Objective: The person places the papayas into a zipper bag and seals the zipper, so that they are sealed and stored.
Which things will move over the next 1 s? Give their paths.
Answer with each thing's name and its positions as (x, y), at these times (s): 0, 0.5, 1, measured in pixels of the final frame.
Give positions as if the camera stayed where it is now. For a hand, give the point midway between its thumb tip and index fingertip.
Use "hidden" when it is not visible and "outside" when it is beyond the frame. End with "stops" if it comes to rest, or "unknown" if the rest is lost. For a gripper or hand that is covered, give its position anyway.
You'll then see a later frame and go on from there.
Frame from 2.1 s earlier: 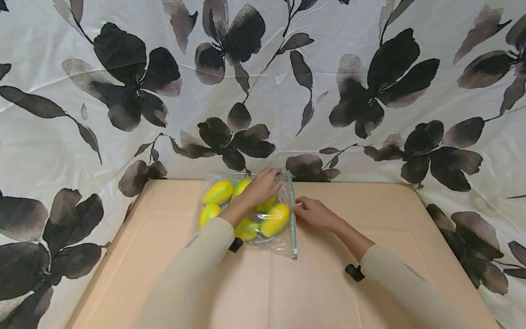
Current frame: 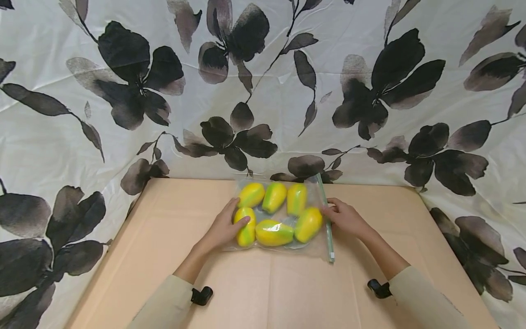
clear zipper bag of papayas: (281, 217) (292, 214) (293, 212)
left hand: (241, 208) (253, 204) (254, 203)

